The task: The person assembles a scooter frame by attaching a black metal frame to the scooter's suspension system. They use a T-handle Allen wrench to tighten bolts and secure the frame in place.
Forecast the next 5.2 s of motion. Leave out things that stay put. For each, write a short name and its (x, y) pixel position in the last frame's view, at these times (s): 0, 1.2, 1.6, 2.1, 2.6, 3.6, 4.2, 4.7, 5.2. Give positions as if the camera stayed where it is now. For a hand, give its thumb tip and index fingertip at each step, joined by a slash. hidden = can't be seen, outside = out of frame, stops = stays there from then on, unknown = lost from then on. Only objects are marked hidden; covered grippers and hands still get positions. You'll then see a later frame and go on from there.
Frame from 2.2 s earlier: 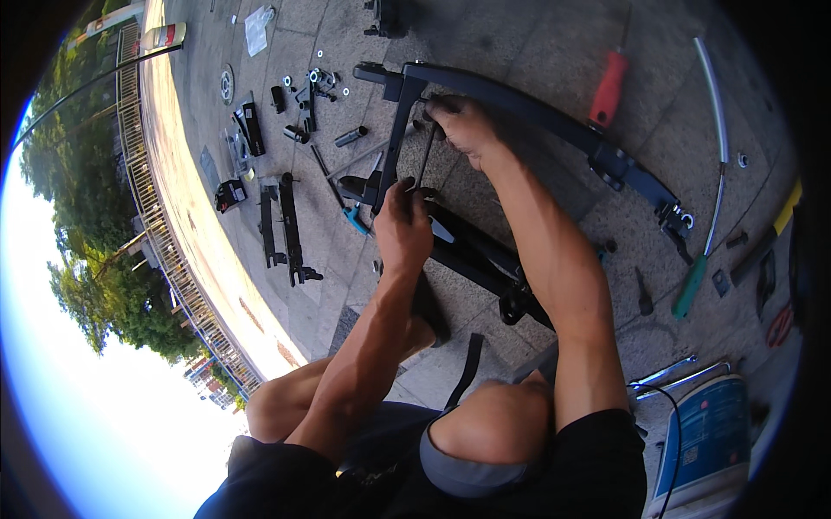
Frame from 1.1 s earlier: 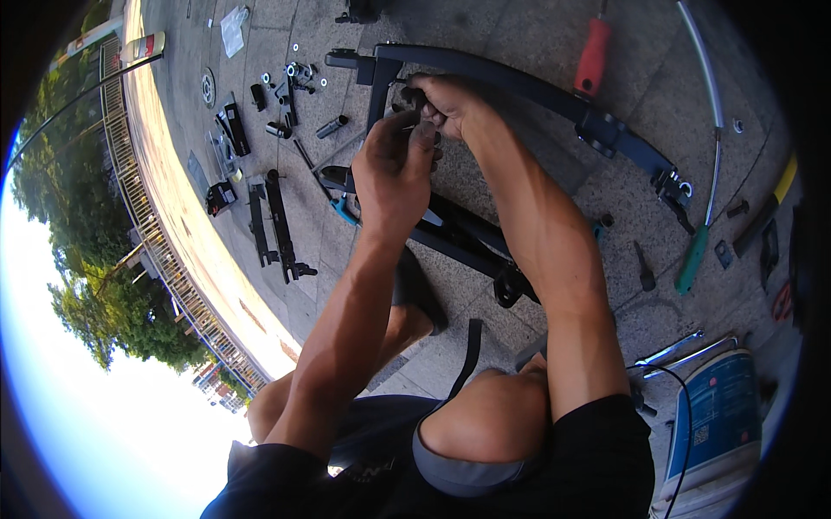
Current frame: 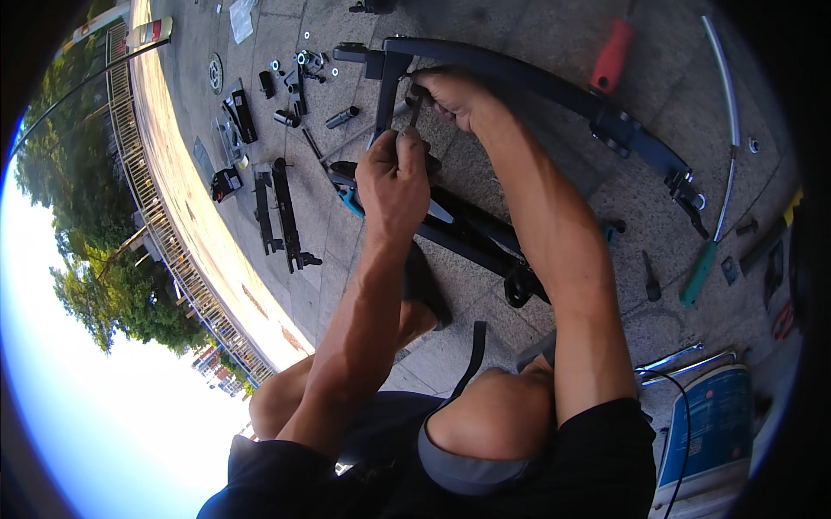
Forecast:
long dark Allen wrench: (415, 114) (411, 126) (429, 128) (425, 99) (399, 89) (415, 119) (411, 169) (406, 150) (416, 145)
left hand: (410, 129)/(418, 157) (411, 152)/(406, 163) (427, 158)/(420, 166) (432, 119)/(448, 137) (375, 113)/(400, 122) (419, 155)/(413, 154) (383, 209)/(379, 220) (403, 129)/(386, 129) (433, 106)/(416, 102)
right hand: (407, 74)/(410, 90) (409, 74)/(412, 75) (429, 70)/(432, 74) (411, 54)/(414, 67) (404, 56)/(404, 65) (412, 68)/(410, 71) (430, 133)/(428, 135) (406, 172)/(414, 162) (400, 168)/(404, 172)

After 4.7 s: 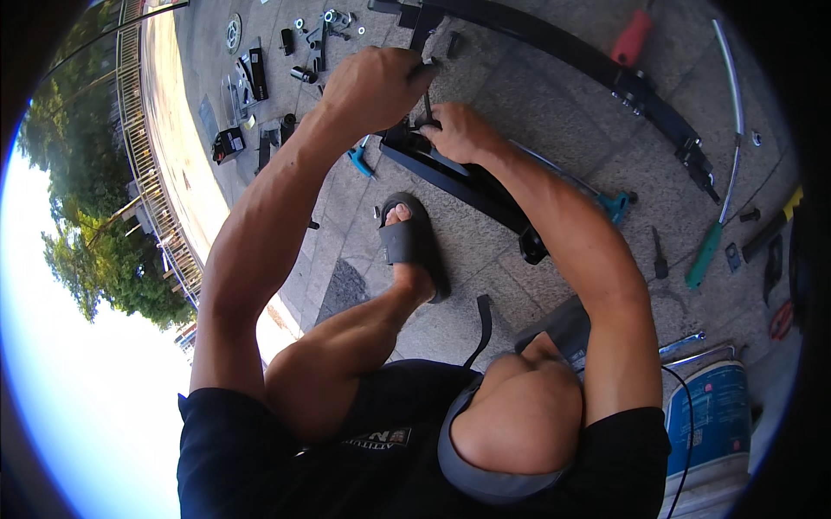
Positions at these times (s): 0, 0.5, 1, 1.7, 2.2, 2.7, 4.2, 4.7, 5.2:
long dark Allen wrench: (427, 104) (437, 102) (434, 100) (440, 99) (432, 125) (420, 159) (501, 69) (506, 71) (508, 68)
left hand: (431, 75)/(412, 76) (461, 62)/(442, 59) (458, 61)/(447, 56) (461, 59)/(457, 52) (436, 99)/(438, 88) (416, 200)/(420, 183) (449, 39)/(451, 39) (458, 41)/(462, 40) (460, 40)/(463, 37)
right hand: (422, 129)/(430, 123) (416, 126)/(419, 132) (414, 131)/(430, 126) (420, 128)/(429, 131) (418, 134)/(427, 125) (437, 135)/(425, 122) (522, 85)/(520, 86) (522, 94)/(522, 87) (522, 87)/(527, 71)

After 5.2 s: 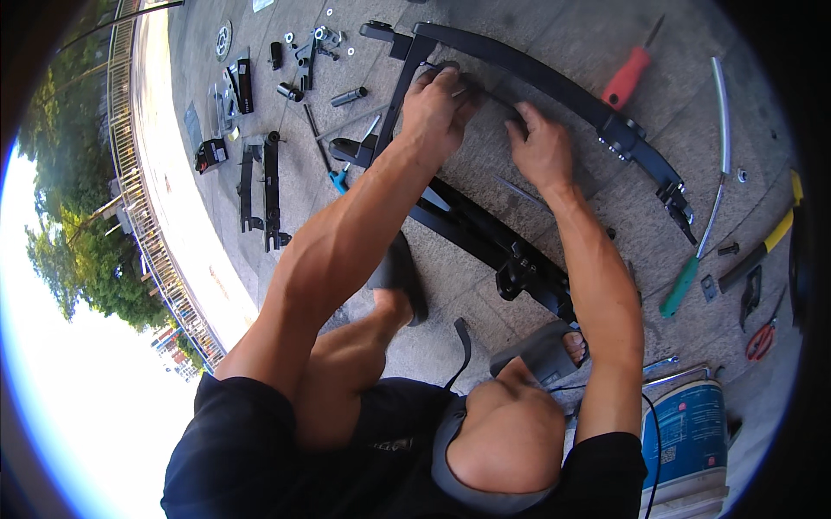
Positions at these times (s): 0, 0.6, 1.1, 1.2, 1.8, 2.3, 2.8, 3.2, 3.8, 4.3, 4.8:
black metal swingarm frame: (396, 101) (396, 101) (396, 101) (396, 101) (396, 101) (396, 101) (396, 101) (408, 95) (409, 98) (408, 98) (369, 189)
long dark Allen wrench: (496, 100) (496, 96) (489, 100) (493, 98) (522, 89) (532, 93) (588, 145) (660, 315) (662, 367) hidden hidden
left hand: (451, 71)/(454, 66) (455, 68)/(459, 61) (453, 70)/(459, 66) (455, 70)/(460, 64) (476, 63)/(481, 59) (494, 70)/(503, 69) (559, 168)/(559, 140) (496, 273)/(515, 233) (458, 243)/(489, 213) (488, 235)/(502, 221) (485, 311)/(509, 287)
right hand: (509, 120)/(515, 103) (524, 94)/(513, 117) (514, 105)/(503, 112) (520, 111)/(510, 111) (538, 116)/(534, 111) (546, 113)/(545, 99) (629, 179)/(625, 169) (700, 270)/(697, 251) (657, 276)/(660, 267) (668, 190)/(682, 172) (769, 181)/(764, 174)

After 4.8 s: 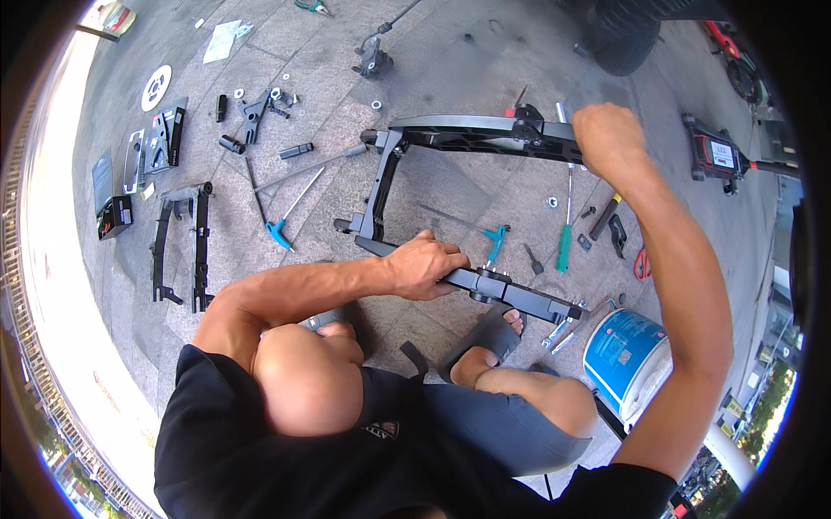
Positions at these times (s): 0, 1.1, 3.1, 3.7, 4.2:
black metal swingarm frame: (382, 186) (318, 160) (371, 184) (372, 191) (376, 192)
long dark Allen wrench: hidden (486, 152) (411, 154) (404, 150) (426, 162)
left hand: (446, 293)/(460, 268) (367, 304)/(372, 281) (371, 170)/(361, 162) (388, 175)/(378, 156) (387, 180)/(380, 159)
right hand: (594, 138)/(591, 137) (521, 149)/(509, 132) (440, 175)/(436, 158) (424, 169)/(424, 150) (461, 174)/(454, 159)

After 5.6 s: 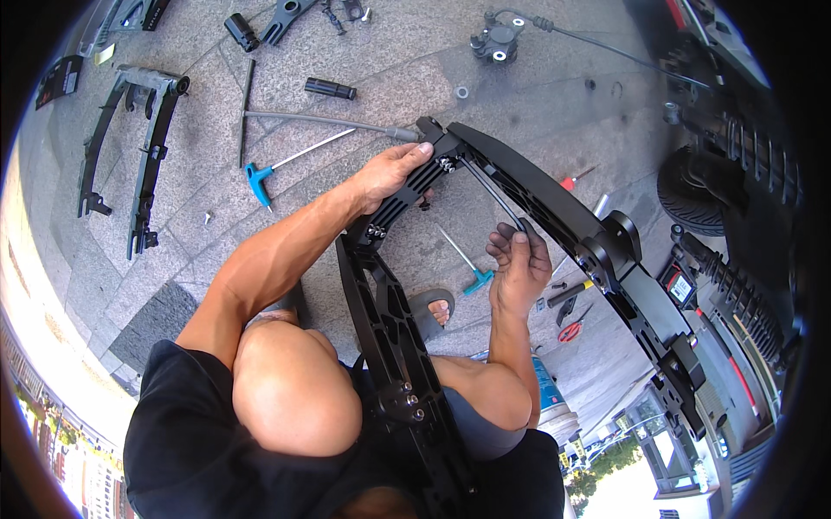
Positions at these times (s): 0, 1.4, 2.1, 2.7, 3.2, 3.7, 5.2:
long dark Allen wrench: (495, 196) (484, 198) (490, 207) (472, 202) (468, 193) (476, 204) (401, 254)
left hand: (431, 145)/(438, 160) (434, 149)/(439, 160) (436, 152)/(439, 161) (435, 151)/(439, 163) (434, 151)/(439, 163) (436, 151)/(440, 161) (415, 198)/(404, 197)
right hand: (520, 233)/(519, 220) (518, 229)/(494, 219) (511, 242)/(505, 229) (503, 231)/(486, 231) (487, 246)/(481, 211) (489, 239)/(498, 211) (433, 297)/(414, 268)

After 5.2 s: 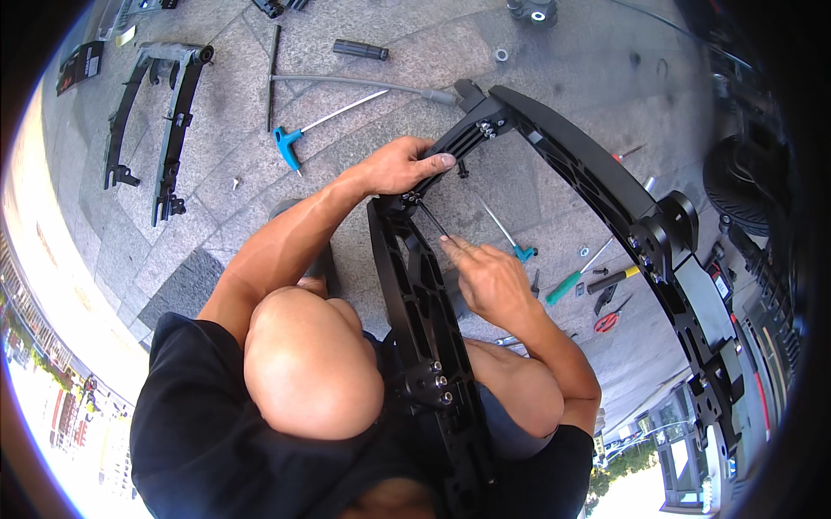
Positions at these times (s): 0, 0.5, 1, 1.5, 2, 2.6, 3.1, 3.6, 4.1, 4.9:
long dark Allen wrench: (436, 223) (446, 224) (439, 216) (442, 224) (439, 233) (436, 238) (431, 246) (432, 247) (442, 241) (440, 244)
right hand: (469, 271)/(450, 238) (474, 253)/(457, 229) (469, 266)/(450, 232) (463, 242)/(448, 223) (460, 250)/(445, 232) (456, 255)/(442, 236) (454, 286)/(420, 238) (469, 287)/(459, 264) (474, 287)/(465, 262) (493, 284)/(480, 266)

